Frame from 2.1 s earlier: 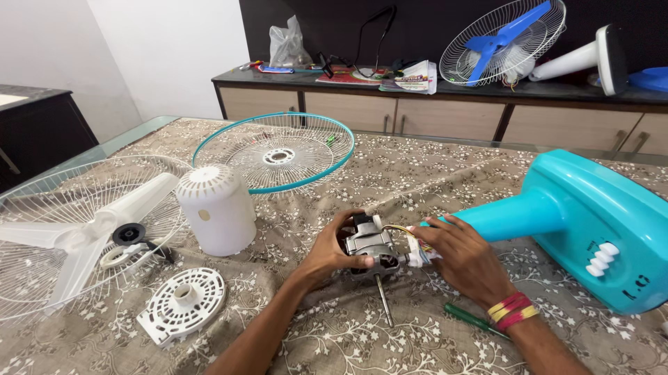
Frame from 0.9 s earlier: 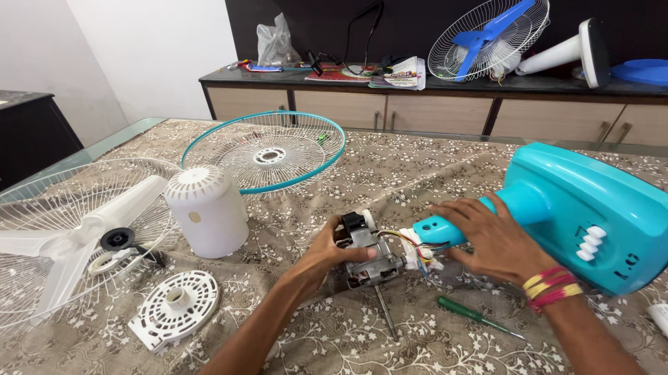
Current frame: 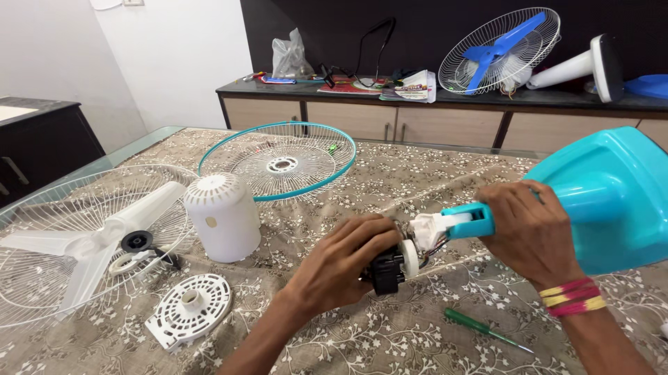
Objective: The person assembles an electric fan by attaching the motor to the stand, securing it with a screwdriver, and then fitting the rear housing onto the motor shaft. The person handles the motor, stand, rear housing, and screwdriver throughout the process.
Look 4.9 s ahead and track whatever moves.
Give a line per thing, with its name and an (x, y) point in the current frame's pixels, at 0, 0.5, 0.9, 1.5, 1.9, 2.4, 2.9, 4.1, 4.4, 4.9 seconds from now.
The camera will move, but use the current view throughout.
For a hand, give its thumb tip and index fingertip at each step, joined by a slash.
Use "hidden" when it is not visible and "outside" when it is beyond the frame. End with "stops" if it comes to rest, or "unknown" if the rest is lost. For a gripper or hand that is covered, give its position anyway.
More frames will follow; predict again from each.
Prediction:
metal fan motor: (384, 262) (372, 276) (373, 289) (368, 282) (368, 281) (368, 278) (371, 281) stops
teal fan stand: (584, 203) (580, 216) (578, 225) (568, 226) (565, 226) (562, 224) (561, 219) (575, 259) stops
green screwdriver: (483, 328) (483, 328) (483, 328) (483, 328) (483, 328) (483, 328) (483, 328) (472, 323) (453, 306) (455, 296)
left hand: (391, 281)/(400, 235) (374, 286)/(382, 244) (374, 289)/(385, 251) (371, 299)/(374, 245) (374, 295)/(374, 244) (371, 298)/(373, 240) (364, 317)/(378, 242) (397, 327)/(403, 291) (405, 322)/(403, 290) (384, 319)/(405, 296)
right hand: (477, 215)/(482, 195) (478, 230)/(460, 214) (474, 243)/(459, 227) (461, 264)/(448, 237) (460, 263)/(448, 237) (458, 261)/(447, 234) (458, 257)/(446, 229) (473, 336)/(468, 307) (452, 316)/(437, 275) (465, 306)/(469, 293)

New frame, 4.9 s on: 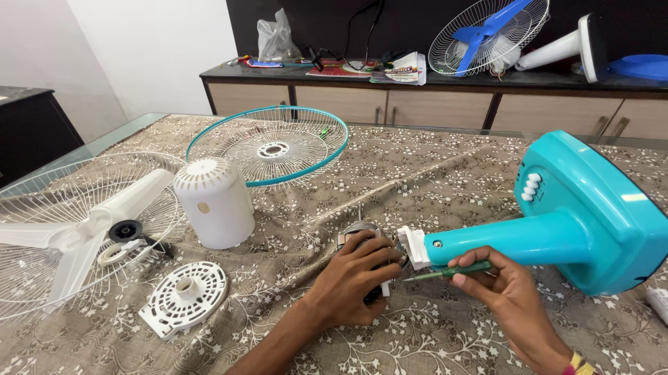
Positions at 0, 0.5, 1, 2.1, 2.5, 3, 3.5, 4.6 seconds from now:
green screwdriver: (447, 272) (444, 276) (443, 275) (442, 278) (439, 278) (434, 277) (423, 274) (444, 313)
left hand: (377, 297)/(398, 274) (378, 299)/(398, 275) (378, 298)/(398, 277) (386, 296)/(386, 262) (394, 293)/(386, 263) (397, 295)/(384, 264) (396, 297)/(383, 260) (295, 245)/(295, 241)
right hand: (456, 281)/(460, 269) (453, 284)/(457, 272) (454, 285)/(459, 273) (448, 287)/(445, 272) (447, 290)/(441, 271) (445, 287)/(434, 269) (433, 274)/(426, 266) (430, 322)/(439, 302)

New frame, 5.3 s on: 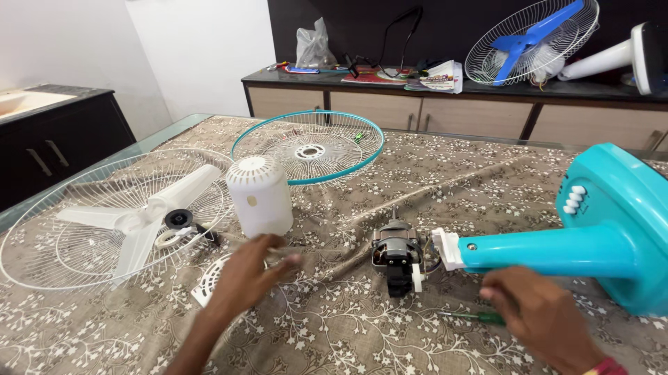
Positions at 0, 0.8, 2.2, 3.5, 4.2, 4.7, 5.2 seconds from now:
metal fan motor: (397, 255) (398, 256) (413, 250) (414, 258) (412, 265) (416, 264) (408, 270)
teal fan stand: (595, 246) (613, 247) (628, 237) (630, 251) (623, 249) stops
green screwdriver: (476, 317) (476, 317) (476, 317) (476, 317) (476, 317) (476, 317) (503, 316)
left hand: (296, 259)/(283, 250) (406, 235)/(389, 255) (411, 274)/(410, 222) (390, 255)/(408, 234) (394, 295)/(418, 236) (410, 268)/(420, 238) (475, 232)/(472, 243)
right hand: (478, 288)/(487, 276) (497, 276)/(479, 237) (510, 253)/(491, 223) (484, 266)/(491, 219) (480, 268)/(488, 226) (497, 284)/(506, 256) (514, 327)/(509, 313)

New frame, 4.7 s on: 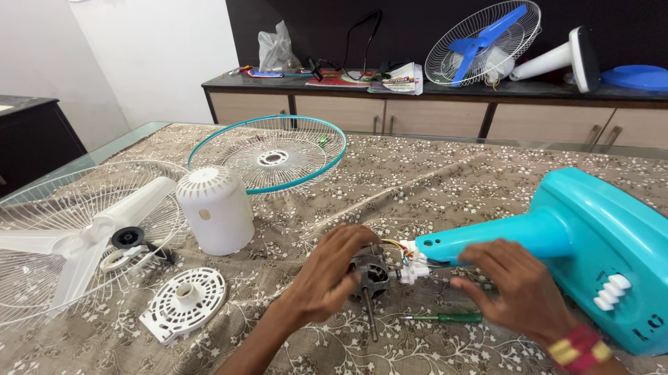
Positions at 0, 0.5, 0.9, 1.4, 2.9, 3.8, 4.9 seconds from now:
metal fan motor: (368, 273) (369, 276) (368, 275) (368, 275) (364, 282) (368, 281) (373, 287)
green screwdriver: (445, 318) (460, 314) (473, 202) (432, 197) (425, 227) (429, 207) hidden
left hand: (365, 277)/(376, 244) (432, 233)/(430, 243) (432, 237)/(424, 249) (428, 235)/(420, 239) (427, 242)/(424, 254) stops
right hand: (452, 284)/(459, 255) (470, 324)/(465, 310) (473, 180)/(474, 197) (432, 174)/(421, 191) (439, 176)/(444, 203) (425, 218)/(413, 190) (433, 238)/(445, 227)

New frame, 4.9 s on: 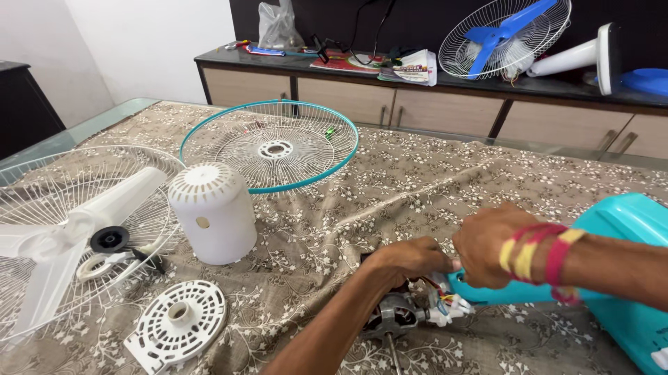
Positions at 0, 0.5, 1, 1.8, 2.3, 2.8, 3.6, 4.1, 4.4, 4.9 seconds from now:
metal fan motor: (391, 312) (388, 314) (387, 311) (386, 312) (386, 317) (405, 346) (400, 333) (394, 338) (394, 338) (385, 332)
green screwdriver: hidden (468, 268) hidden hidden (504, 353) outside outside outside outside outside
left hand: (455, 267)/(449, 277) (458, 265)/(453, 274) (451, 270)/(453, 274) (453, 269)/(452, 271) (447, 268)/(450, 257) (436, 326)/(445, 314) (399, 303)/(390, 271) (308, 304)/(305, 280) (195, 306)/(172, 296) (206, 330)/(156, 284)
right hand: (478, 275)/(491, 261) (487, 249)/(479, 249) (472, 261)/(492, 259) (468, 259)/(485, 251) (445, 340)/(449, 296) (477, 371)/(453, 304) outside outside/(463, 372) outside/(451, 359) outside/(393, 339)

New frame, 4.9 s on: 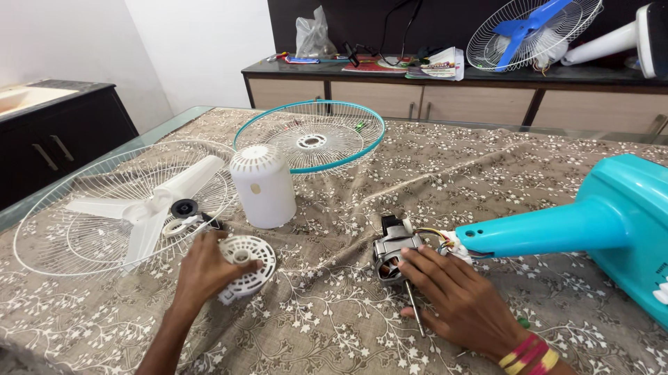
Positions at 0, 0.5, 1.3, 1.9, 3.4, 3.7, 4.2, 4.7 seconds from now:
metal fan motor: (398, 252) (394, 237) (418, 240) (418, 235) (425, 246) (416, 266) (429, 258) (413, 263)
teal fan stand: (607, 225) (610, 219) (581, 178) (592, 182) (604, 188) (626, 187) (604, 184) (606, 182)
white round slotted housing plate: (245, 265) (274, 207) (396, 161) (422, 144) (428, 211) (436, 231) (436, 220) (434, 229)
left hand: (260, 270)/(221, 237) (265, 200)/(262, 197) (396, 165)/(364, 142) (405, 154)/(395, 144) (414, 245)/(388, 193) (433, 271)/(417, 219) (437, 260)/(419, 226) (447, 271)/(418, 218)
right hand: (404, 312)/(404, 259) (398, 259)/(403, 220) (418, 206)/(409, 192) (414, 250)/(407, 202) (441, 262)/(443, 203) (453, 276)/(454, 203) (447, 271)/(440, 184) (432, 279)/(432, 192)

